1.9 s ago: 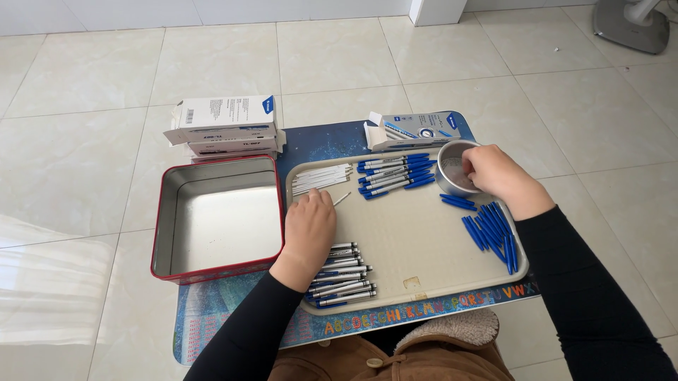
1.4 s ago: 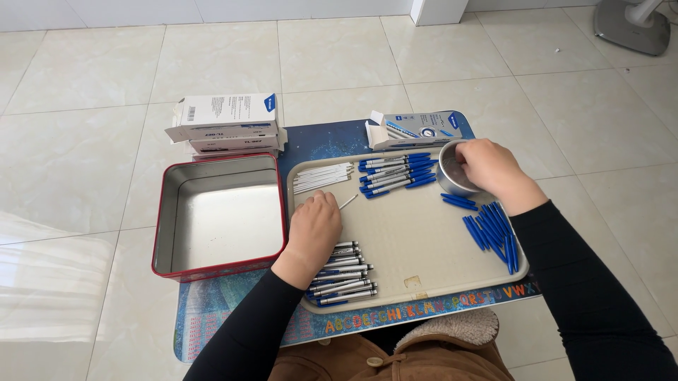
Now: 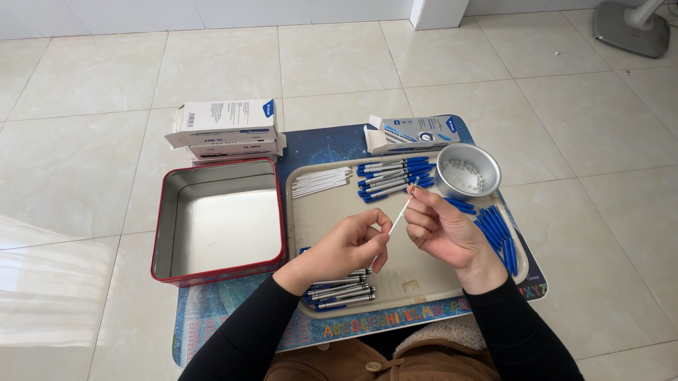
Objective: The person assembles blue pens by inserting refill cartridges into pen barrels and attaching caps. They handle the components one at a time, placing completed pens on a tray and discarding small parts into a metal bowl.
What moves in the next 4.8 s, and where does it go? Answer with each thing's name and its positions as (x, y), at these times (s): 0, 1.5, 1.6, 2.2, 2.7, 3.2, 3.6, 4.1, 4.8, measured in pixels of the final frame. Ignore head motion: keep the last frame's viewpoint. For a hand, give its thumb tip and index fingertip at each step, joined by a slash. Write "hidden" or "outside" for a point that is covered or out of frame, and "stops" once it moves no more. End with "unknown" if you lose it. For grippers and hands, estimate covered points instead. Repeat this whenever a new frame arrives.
white ink refill: (393, 228) (388, 212) (389, 211) (394, 231) (396, 234) (365, 226) (413, 194) (383, 208) (377, 215)
small metal spring: (414, 185) (400, 187) (401, 186) (413, 213) (413, 216) hidden hidden hidden hidden
blue pen grip cap: (462, 210) (445, 210) (437, 209) (435, 196) (430, 199) (389, 235) (413, 205) (405, 214) (402, 218)
white pen barrel with blue clicker: hidden hidden hidden hidden hidden hidden (329, 246) (334, 236) (339, 211)
left hand: (385, 240)/(391, 241) (383, 221)/(389, 232) (384, 221)/(389, 233) (388, 240)/(391, 250) (388, 242)/(391, 254) (376, 227)/(380, 226) (345, 219)/(347, 211) (338, 238)/(338, 236) (347, 215)/(351, 209)
right hand: (413, 193)/(413, 191) (453, 217)/(449, 208) (443, 217)/(438, 207) (439, 196)/(428, 192) (432, 200)/(424, 195) (391, 240)/(384, 233) (409, 213)/(404, 202) (402, 216)/(400, 209) (402, 222)/(397, 213)

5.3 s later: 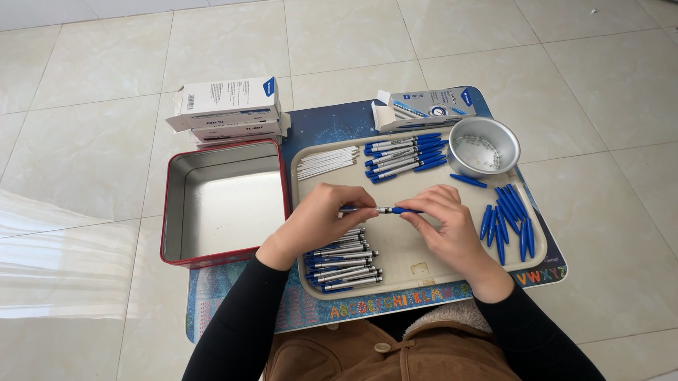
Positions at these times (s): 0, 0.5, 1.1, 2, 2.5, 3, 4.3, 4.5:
blue pen grip cap: (408, 211) (412, 207) (408, 211) (406, 212) (408, 215) (407, 214) (350, 220) (348, 221)
white pen barrel with blue clicker: (358, 210) (358, 205) (358, 208) (358, 208) (358, 209) (360, 212) (302, 187) (302, 187)
left hand: (374, 209)/(377, 209) (374, 207)/(377, 201) (375, 207)/(377, 204) (375, 207)/(377, 206) (375, 206)/(376, 204) (378, 212)/(376, 211) (276, 159)/(331, 146) (275, 161)/(331, 147)

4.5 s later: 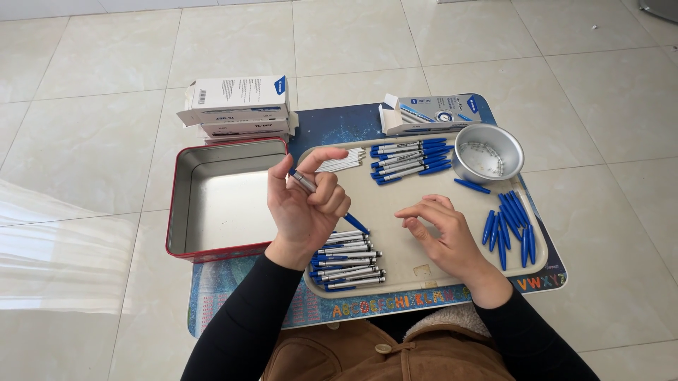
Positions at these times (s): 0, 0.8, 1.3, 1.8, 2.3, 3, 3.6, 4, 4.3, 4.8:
blue pen grip cap: (357, 223) (358, 232) (424, 143) (435, 146) stops
white pen barrel with blue clicker: (312, 188) (316, 195) (383, 142) (397, 151) stops
white ink refill: hidden hidden hidden hidden hidden (341, 168) (410, 213) (410, 214) stops
small metal spring: hidden hidden hidden hidden hidden hidden (442, 193) (437, 195) (438, 196) (434, 207)
left hand: (286, 161)/(343, 149) (297, 171)/(351, 169) (242, 158)/(309, 109) (333, 184)/(337, 165) (319, 187)/(321, 179) (318, 193)/(319, 179) (395, 222)/(398, 224) stops
right hand: (406, 218)/(395, 218) (355, 221)/(342, 222) (416, 148)/(409, 142) (446, 138)/(436, 132) (476, 160)/(469, 152) (478, 159)/(476, 154) (450, 188)/(444, 180) (443, 191)/(437, 183) (446, 189)/(440, 181) (430, 219)/(429, 193)

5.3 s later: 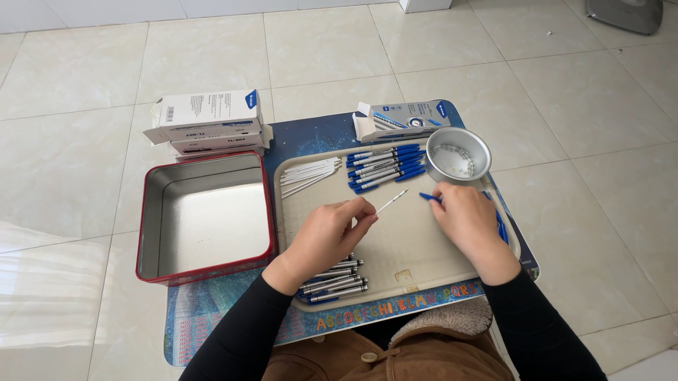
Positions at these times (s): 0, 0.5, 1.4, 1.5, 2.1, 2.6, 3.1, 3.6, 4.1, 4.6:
white ink refill: (380, 210) (382, 214) (367, 213) (366, 212) (407, 172) (383, 197) (380, 198) (373, 206) hidden hidden
small metal spring: (399, 196) (404, 198) (391, 207) (390, 210) hidden hidden hidden hidden hidden hidden
blue pen grip cap: (432, 198) (423, 185) (415, 206) (411, 211) (412, 185) (404, 198) (403, 199) (396, 205) (397, 218) (399, 211)
white pen barrel with blue clicker: hidden hidden hidden hidden hidden (332, 217) (331, 204) (336, 207) (354, 215) (353, 214)
left hand: (367, 218)/(371, 218) (370, 220)/(373, 221) (359, 213)/(361, 217) (359, 212)/(361, 215) (339, 227)/(340, 220) (340, 218)/(338, 211) (336, 206)/(341, 202) (343, 208)/(347, 204) (365, 216)/(368, 214) (365, 215)/(368, 211)
right hand: (436, 204)/(437, 199) (430, 187)/(425, 182) (421, 212)/(415, 203) (413, 216)/(402, 207) (410, 194)/(404, 182) (407, 201)/(399, 194) (409, 202)/(399, 194) (402, 207)/(393, 200) (400, 211)/(390, 210) (397, 216)/(391, 212)

